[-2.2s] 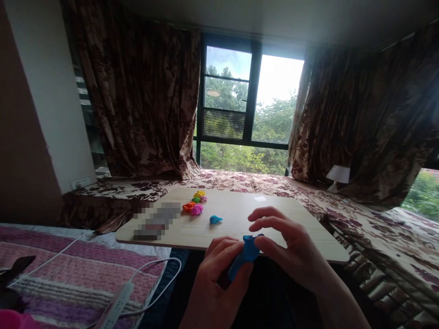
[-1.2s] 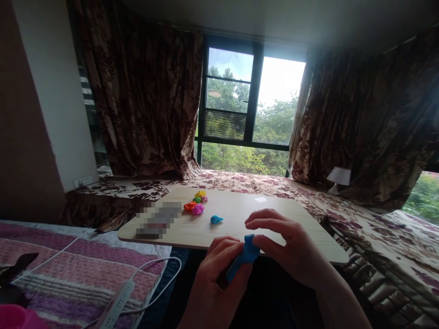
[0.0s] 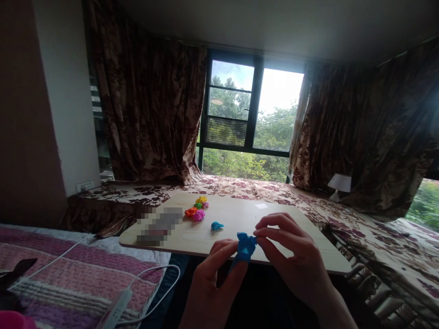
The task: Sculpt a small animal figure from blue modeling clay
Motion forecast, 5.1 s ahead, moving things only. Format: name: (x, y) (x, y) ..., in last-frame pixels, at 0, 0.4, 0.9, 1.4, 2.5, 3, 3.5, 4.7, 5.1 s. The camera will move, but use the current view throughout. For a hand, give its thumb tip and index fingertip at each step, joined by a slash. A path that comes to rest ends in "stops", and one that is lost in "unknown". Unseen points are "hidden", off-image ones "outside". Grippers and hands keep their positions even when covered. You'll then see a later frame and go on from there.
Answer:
left hand: (247, 262)/(250, 243) (248, 263)/(251, 246) (248, 264)/(249, 244) (247, 262)/(248, 244) (246, 265)/(249, 243) (244, 264)/(245, 240) (244, 264)/(246, 239) (230, 254)/(230, 231) (225, 251)/(231, 238)
right hand: (262, 240)/(254, 236) (255, 242)/(247, 239) (262, 241)/(258, 239) (264, 241)/(259, 239) (260, 243)/(255, 241) (262, 241)/(258, 232) (265, 247)/(258, 237) (246, 266)/(243, 249) (248, 265)/(246, 249)

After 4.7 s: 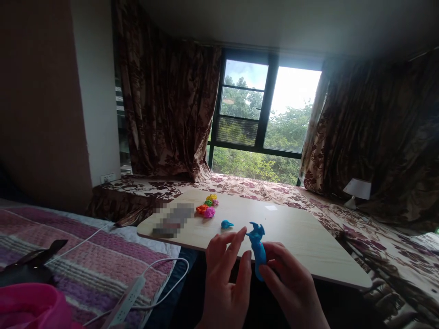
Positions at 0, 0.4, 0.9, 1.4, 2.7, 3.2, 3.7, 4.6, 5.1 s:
blue clay animal figure: (259, 249) (256, 250) (255, 255) (260, 253) (258, 252) (257, 253) (262, 247) (257, 257) (259, 260)
left hand: (247, 255)/(248, 231) (242, 250)/(248, 238) (245, 252)/(249, 249) (239, 250)/(249, 250) (248, 254)/(251, 251) (247, 255)/(248, 250) (236, 249)/(240, 248) (241, 247)/(242, 245) (231, 252)/(237, 238)
right hand: (263, 268)/(260, 250) (265, 268)/(263, 251) (267, 273)/(262, 255) (270, 272)/(265, 254) (269, 269)/(264, 252) (268, 269)/(263, 253) (273, 263)/(268, 247) (269, 269)/(260, 253) (271, 276)/(265, 259)

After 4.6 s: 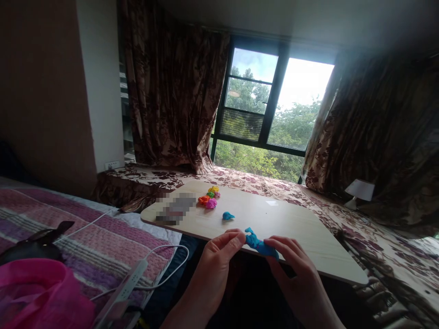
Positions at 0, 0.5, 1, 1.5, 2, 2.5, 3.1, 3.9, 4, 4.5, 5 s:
blue clay animal figure: (261, 246) (263, 249) (266, 245) (264, 247) (262, 249) (266, 246) (268, 245) (266, 258) (266, 257) (258, 245) (263, 236)
left hand: (247, 235)/(247, 234) (236, 239)/(242, 226) (237, 237)/(243, 230) (249, 237)/(250, 244) (249, 239)/(252, 243) (248, 240)/(250, 243) (254, 245)/(253, 230) (274, 265)/(275, 244) (274, 264)/(276, 244) (253, 246)/(256, 230) (252, 241)/(253, 236)
right hand: (272, 258)/(264, 242) (274, 265)/(270, 248) (277, 260)/(271, 244) (277, 258)/(266, 242) (275, 260)/(265, 247) (278, 258)/(270, 244) (278, 260)/(272, 244) (272, 255)/(264, 243) (272, 255)/(264, 243) (272, 260)/(269, 236) (270, 245)/(265, 232)

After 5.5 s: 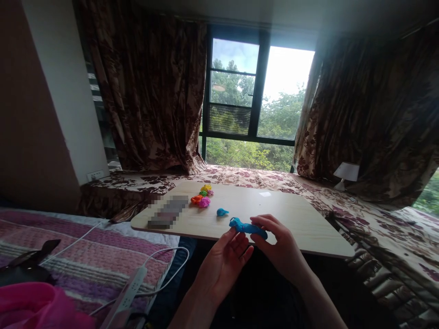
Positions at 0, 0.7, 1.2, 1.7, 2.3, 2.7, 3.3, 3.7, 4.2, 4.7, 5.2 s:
blue clay animal figure: (248, 228) (253, 233) (250, 231) (250, 232) (247, 228) (244, 225) (239, 226) (240, 228) (254, 223) (260, 226) (255, 226)
left hand: (235, 230)/(239, 228) (243, 230)/(245, 225) (243, 231)/(244, 225) (241, 231)/(244, 228) (239, 231)/(242, 228) (236, 228)/(238, 228) (236, 231)/(235, 227) (237, 232)/(239, 228) (248, 236)/(246, 224) (238, 232)/(238, 223) (238, 233)/(241, 226)
right hand: (255, 235)/(250, 221) (252, 237)/(244, 228) (257, 239)/(252, 224) (253, 238)/(248, 224) (252, 236)/(247, 218) (258, 233)/(255, 217) (259, 235)/(257, 218) (260, 234)/(259, 224) (266, 233)/(262, 222) (272, 232)/(266, 221) (266, 234)/(263, 223)

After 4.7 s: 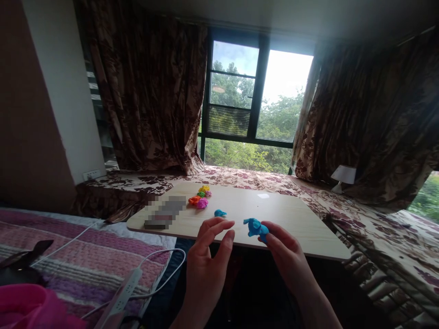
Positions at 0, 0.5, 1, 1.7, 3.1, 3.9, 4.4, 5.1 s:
blue clay animal figure: (257, 228) (252, 228) (245, 232) (241, 236) (245, 233) (245, 232) (250, 235) (250, 216)
left hand: (235, 233)/(236, 225) (235, 235)/(238, 228) (227, 232)/(234, 243) (227, 233)/(232, 246) (235, 236)/(236, 233) (229, 236)/(232, 229) (226, 234)/(230, 227) (222, 235)/(225, 232)
right hand: (268, 234)/(263, 223) (263, 236)/(260, 225) (257, 240)/(255, 229) (254, 244)/(250, 233) (257, 241)/(254, 231) (258, 240)/(255, 230) (261, 243)/(257, 232) (256, 215)/(255, 213)

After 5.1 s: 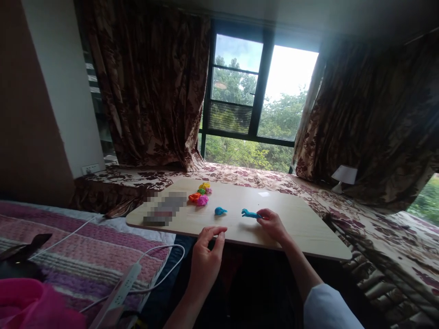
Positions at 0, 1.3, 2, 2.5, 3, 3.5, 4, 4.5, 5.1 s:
blue clay animal figure: (251, 215) (251, 217) (240, 224) (240, 230) (244, 222) (238, 227) stops
right hand: (257, 214)/(256, 212) (258, 217)/(257, 214) (253, 233)/(250, 226) (256, 235)/(251, 229) (259, 231)/(255, 223) (253, 235)/(249, 227) stops

